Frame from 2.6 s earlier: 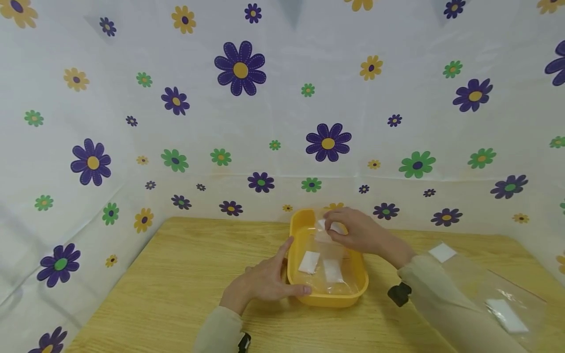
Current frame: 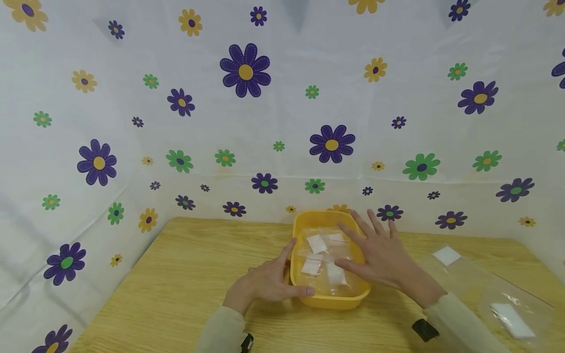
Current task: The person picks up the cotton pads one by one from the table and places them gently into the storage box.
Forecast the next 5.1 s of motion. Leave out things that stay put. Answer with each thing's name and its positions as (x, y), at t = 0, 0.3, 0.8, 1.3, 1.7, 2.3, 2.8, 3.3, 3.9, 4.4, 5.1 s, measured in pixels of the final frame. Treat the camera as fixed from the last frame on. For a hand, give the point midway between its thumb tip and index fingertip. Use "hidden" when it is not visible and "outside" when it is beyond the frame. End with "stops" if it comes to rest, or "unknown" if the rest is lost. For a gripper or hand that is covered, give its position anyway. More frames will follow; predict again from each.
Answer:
right hand: (338, 240) (346, 241) (362, 242) (377, 245) (389, 248) (405, 250) (418, 252) (434, 255) (436, 263) stops

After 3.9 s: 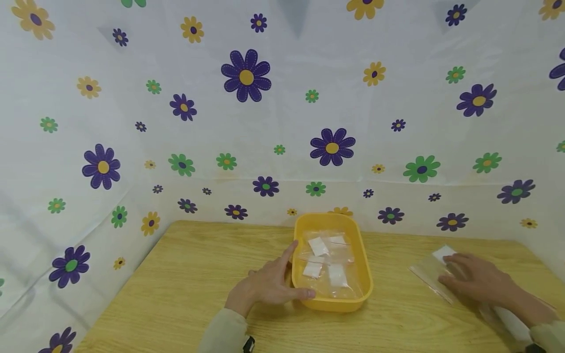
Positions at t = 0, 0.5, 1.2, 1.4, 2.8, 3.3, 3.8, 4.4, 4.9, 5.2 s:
clear zip bag with square cotton pad: (437, 271) (440, 267) (438, 268) (439, 267) (440, 268) (442, 268) (439, 264) (423, 255) (401, 251) (383, 248)
right hand: (437, 265) (438, 263) (440, 266) (440, 267) (444, 268) (445, 262) (439, 253) (424, 243) (400, 239) (386, 237)

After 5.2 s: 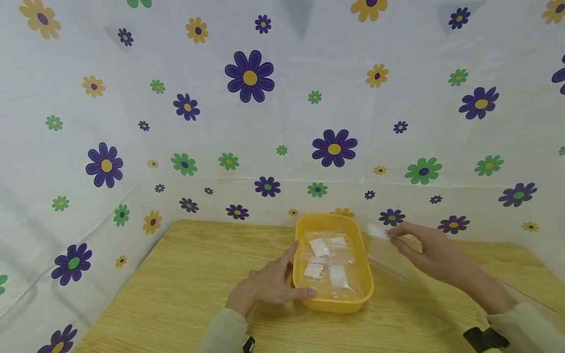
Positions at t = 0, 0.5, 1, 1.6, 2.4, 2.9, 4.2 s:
clear zip bag with square cotton pad: (385, 249) (363, 249) (346, 253) (331, 267) stops
right hand: (388, 238) (368, 239) (352, 242) (338, 249) (347, 249) (378, 251) (478, 263)

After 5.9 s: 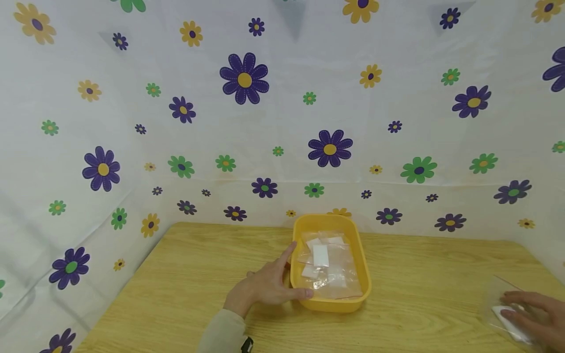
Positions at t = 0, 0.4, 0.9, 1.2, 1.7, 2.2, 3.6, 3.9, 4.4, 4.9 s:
clear zip bag with long cotton pad: (514, 313) (514, 313) (511, 312) (504, 309) (487, 297) (460, 281) (409, 255) (398, 253) (374, 250) (348, 246)
right hand: (496, 299) (497, 305) (493, 300) (490, 294) (473, 283) (449, 270) (401, 248) (393, 247) (371, 244) (346, 243)

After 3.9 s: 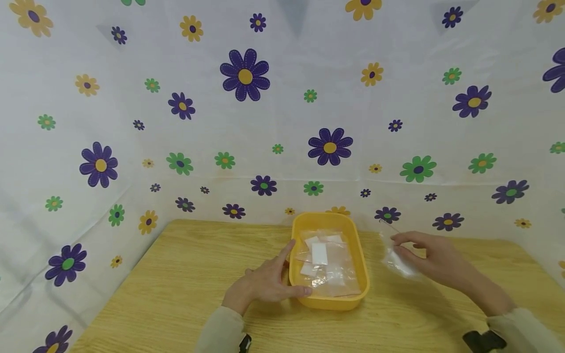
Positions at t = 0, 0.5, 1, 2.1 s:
clear zip bag with long cotton pad: (398, 252) (375, 248) (349, 245) (327, 266)
right hand: (392, 246) (370, 242) (346, 242) (324, 262)

